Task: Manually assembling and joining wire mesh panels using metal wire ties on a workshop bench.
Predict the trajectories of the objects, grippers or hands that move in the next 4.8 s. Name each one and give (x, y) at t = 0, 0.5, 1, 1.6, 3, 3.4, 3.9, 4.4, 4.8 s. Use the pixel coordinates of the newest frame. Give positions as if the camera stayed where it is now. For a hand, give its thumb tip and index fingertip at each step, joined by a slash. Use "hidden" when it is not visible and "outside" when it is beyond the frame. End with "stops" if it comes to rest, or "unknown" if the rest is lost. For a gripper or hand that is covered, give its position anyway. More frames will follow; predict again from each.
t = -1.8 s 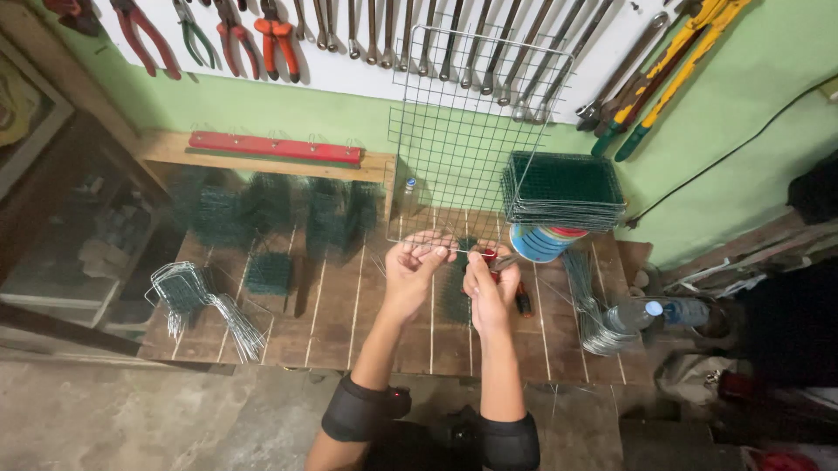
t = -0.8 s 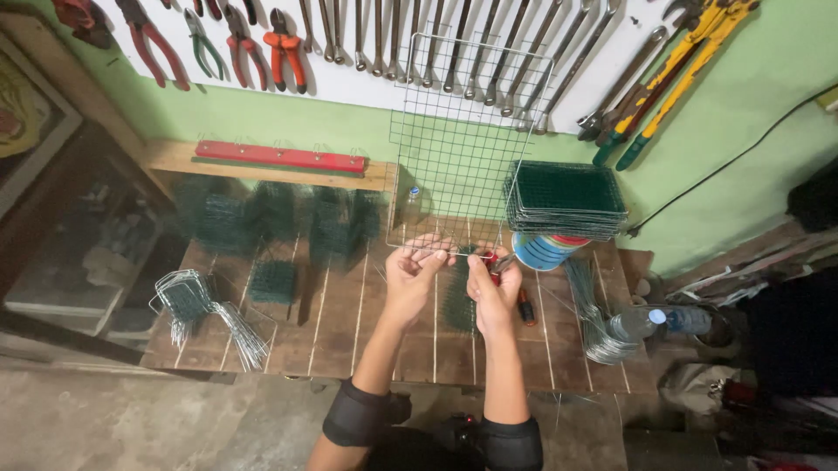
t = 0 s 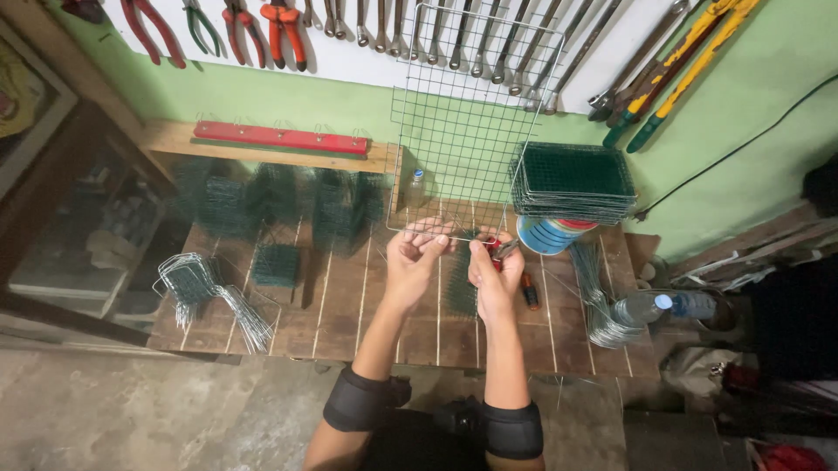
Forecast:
wire mesh panel with metal frame: (469, 128) (481, 147) (468, 130) (463, 128) (465, 119) (474, 120) (468, 119) (460, 128) (456, 124)
red-handled pliers: (498, 249) (500, 251) (500, 250) (497, 250) (494, 249) (495, 249) (492, 251) (489, 254) (483, 260)
left hand: (442, 238)/(440, 219) (450, 247)/(447, 224) (451, 248)/(442, 216) (448, 244)/(427, 212) (446, 242)/(425, 213) (447, 242)/(425, 208) (442, 241)/(422, 213) stops
right hand: (474, 242)/(481, 236) (482, 240)/(486, 242) (481, 240)/(487, 236) (471, 239)/(473, 241) (468, 237)/(474, 243) (471, 236)/(479, 247) (465, 238)/(475, 249) (463, 238)/(472, 250) (458, 241)/(461, 242)

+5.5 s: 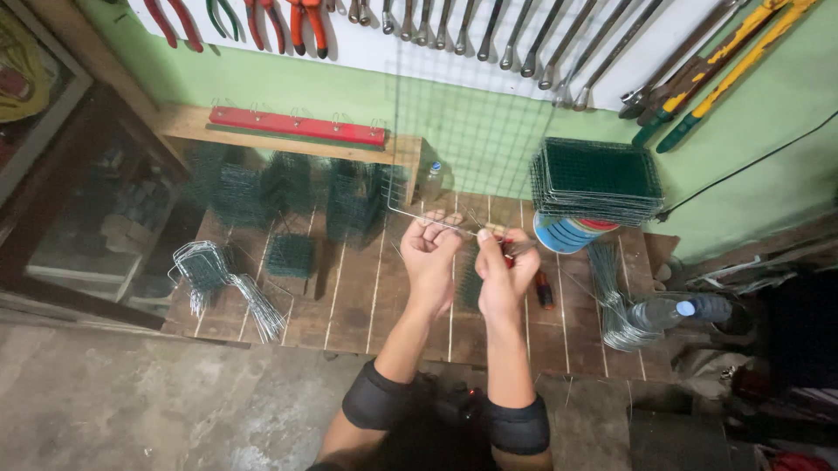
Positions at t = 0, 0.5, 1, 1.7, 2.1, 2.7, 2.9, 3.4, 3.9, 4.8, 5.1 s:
wire mesh panel with metal frame: (471, 128) (489, 121) (453, 111) (447, 122) (456, 142) (484, 174) (473, 150) (528, 199) (521, 209) (471, 123) (485, 126)
red-handled pliers: (509, 251) (527, 246) (513, 256) (471, 271) (472, 276) (474, 276) (475, 279) (477, 272) (477, 266) (510, 262) (523, 254)
left hand: (456, 233)/(442, 213) (466, 234)/(457, 212) (460, 228)/(450, 212) (459, 230)/(455, 224) (457, 233)/(456, 232) (461, 231)/(458, 234) (462, 231)/(461, 235) (458, 232)/(457, 229) (457, 232)/(458, 221) (467, 242)/(463, 224) (472, 244)/(468, 225)
right hand: (483, 234)/(489, 240) (499, 232)/(508, 241) (515, 233)/(504, 227) (481, 248)/(465, 267) (479, 246)/(465, 272) (480, 245)/(466, 270) (482, 245)/(467, 270) (480, 243)/(476, 273) (479, 245)/(467, 256) (482, 257)/(492, 243) (489, 262)/(501, 244)

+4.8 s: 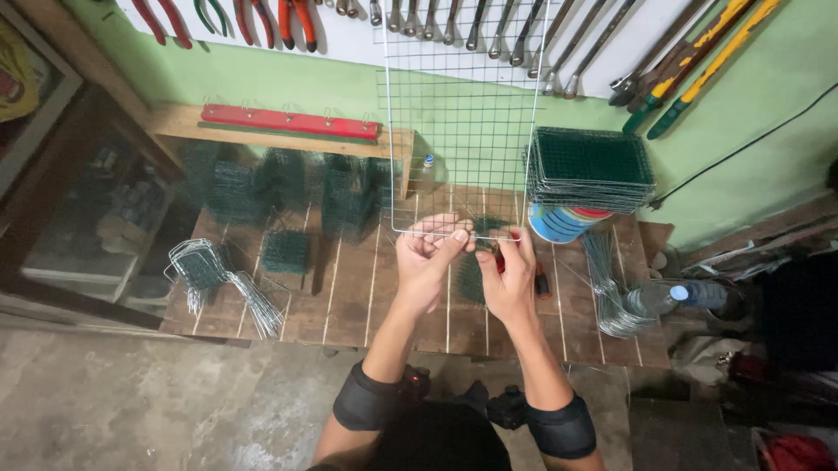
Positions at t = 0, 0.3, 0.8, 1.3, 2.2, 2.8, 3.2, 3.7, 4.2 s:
wire mesh panel with metal frame: (461, 115) (475, 118) (472, 118) (456, 126) (527, 204) (454, 138) (472, 110) (504, 119) (508, 126)
red-handled pliers: (504, 254) (517, 245) (525, 244) (490, 253) (478, 258) (486, 252) (529, 233) (549, 237) (546, 249)
left hand: (460, 234)/(456, 217) (466, 236)/(461, 218) (468, 238)/(462, 218) (468, 241)/(464, 228) (460, 241)/(460, 238) (455, 235)/(451, 223) (469, 232)/(464, 215) (467, 224)/(455, 200) (478, 230)/(454, 196)
right hand: (476, 249)/(486, 235) (482, 254)/(494, 236) (484, 250)/(498, 235) (484, 252)/(479, 257) (478, 253)/(464, 257) (472, 252)/(481, 268) (510, 223)/(511, 230) (530, 227)/(525, 229) (521, 240)/(515, 231)

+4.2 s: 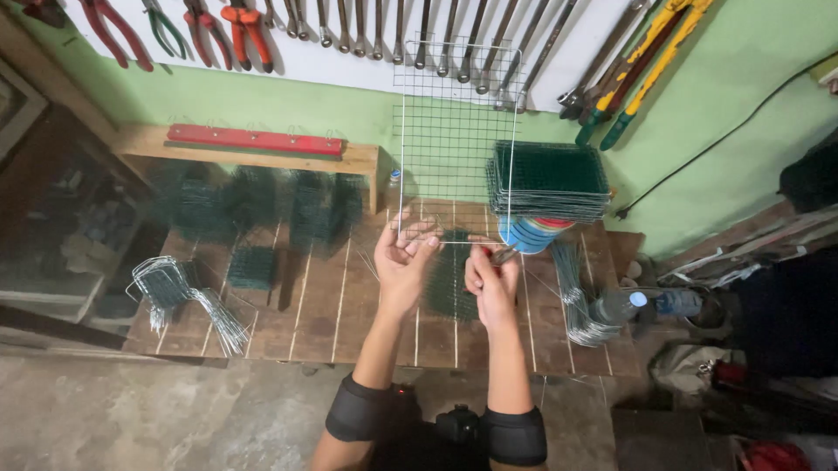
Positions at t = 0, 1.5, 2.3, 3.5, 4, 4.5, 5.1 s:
wire mesh panel with metal frame: (457, 141) (477, 144) (476, 140) (485, 136) (484, 128) (485, 133) (482, 136)
red-handled pliers: (499, 259) (501, 264) (501, 265) (501, 267) (506, 268) (501, 269) (498, 279)
left hand: (433, 241)/(410, 209) (444, 258)/(431, 221) (440, 257)/(427, 220) (445, 257)/(430, 223) (446, 257)/(431, 220) (442, 254)/(425, 220) (439, 250)/(421, 227)

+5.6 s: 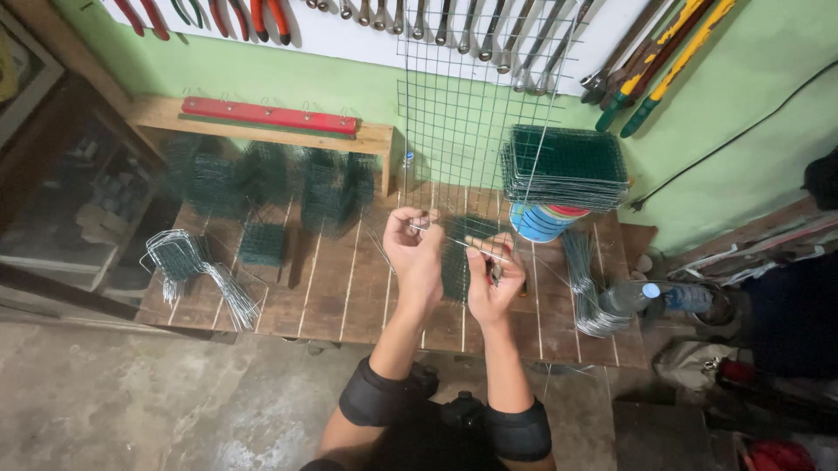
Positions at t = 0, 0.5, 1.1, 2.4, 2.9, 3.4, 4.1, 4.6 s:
wire mesh panel with metal frame: (482, 120) (513, 118) (516, 120) (488, 122) (503, 112) (500, 104) (501, 116) (495, 117)
red-handled pliers: (495, 271) (517, 269) (523, 268) (503, 272) (510, 264) (506, 262) (488, 266) (476, 272)
left hand: (439, 226)/(421, 212) (448, 233)/(444, 204) (458, 242)/(453, 203) (449, 227)/(432, 213) (448, 229)/(440, 201) (443, 228)/(435, 191) (433, 228)/(421, 186) (422, 217)/(417, 190)
right hand: (472, 248)/(469, 239) (497, 245)/(492, 238) (501, 247)/(498, 240) (481, 249)/(479, 241) (489, 242)/(488, 235) (485, 239)/(483, 230) (465, 243)/(464, 235) (455, 243)/(455, 235)

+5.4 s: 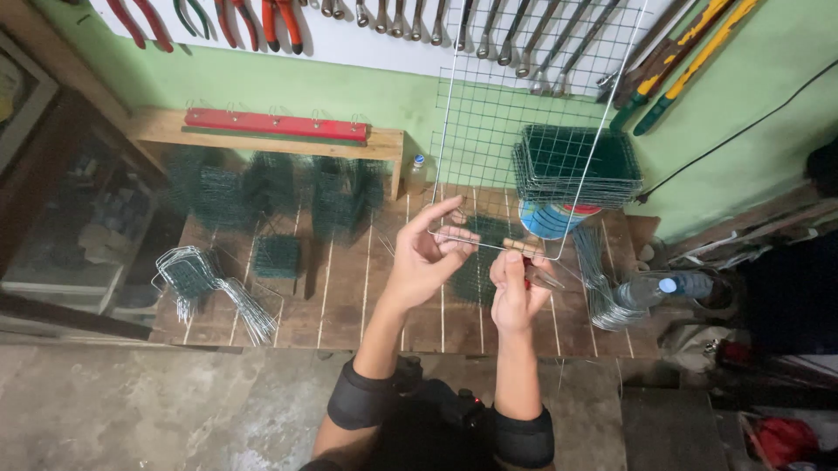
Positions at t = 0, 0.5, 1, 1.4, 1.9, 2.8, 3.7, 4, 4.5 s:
wire mesh panel with metal frame: (526, 120) (516, 122) (500, 121) (498, 120) (526, 122) (498, 123) (487, 120) (482, 137) (439, 121)
red-handled pliers: (534, 275) (527, 278) (510, 284) (513, 284) (537, 283) (513, 275) (515, 267) (491, 262) (478, 255)
left hand: (465, 249)/(461, 199) (461, 250)/(456, 201) (453, 244)/(442, 199) (453, 240)/(443, 205) (468, 250)/(462, 207) (467, 251)/(463, 224) (474, 252)/(467, 232) (465, 242)/(464, 228) (461, 236)/(456, 217)
right hand: (512, 254)/(509, 247) (506, 261)/(511, 253) (485, 261)/(483, 251) (490, 261)/(488, 251) (515, 260)/(512, 250) (482, 261)/(492, 260) (488, 256)/(506, 247) (503, 256)/(482, 244) (484, 255)/(478, 241)

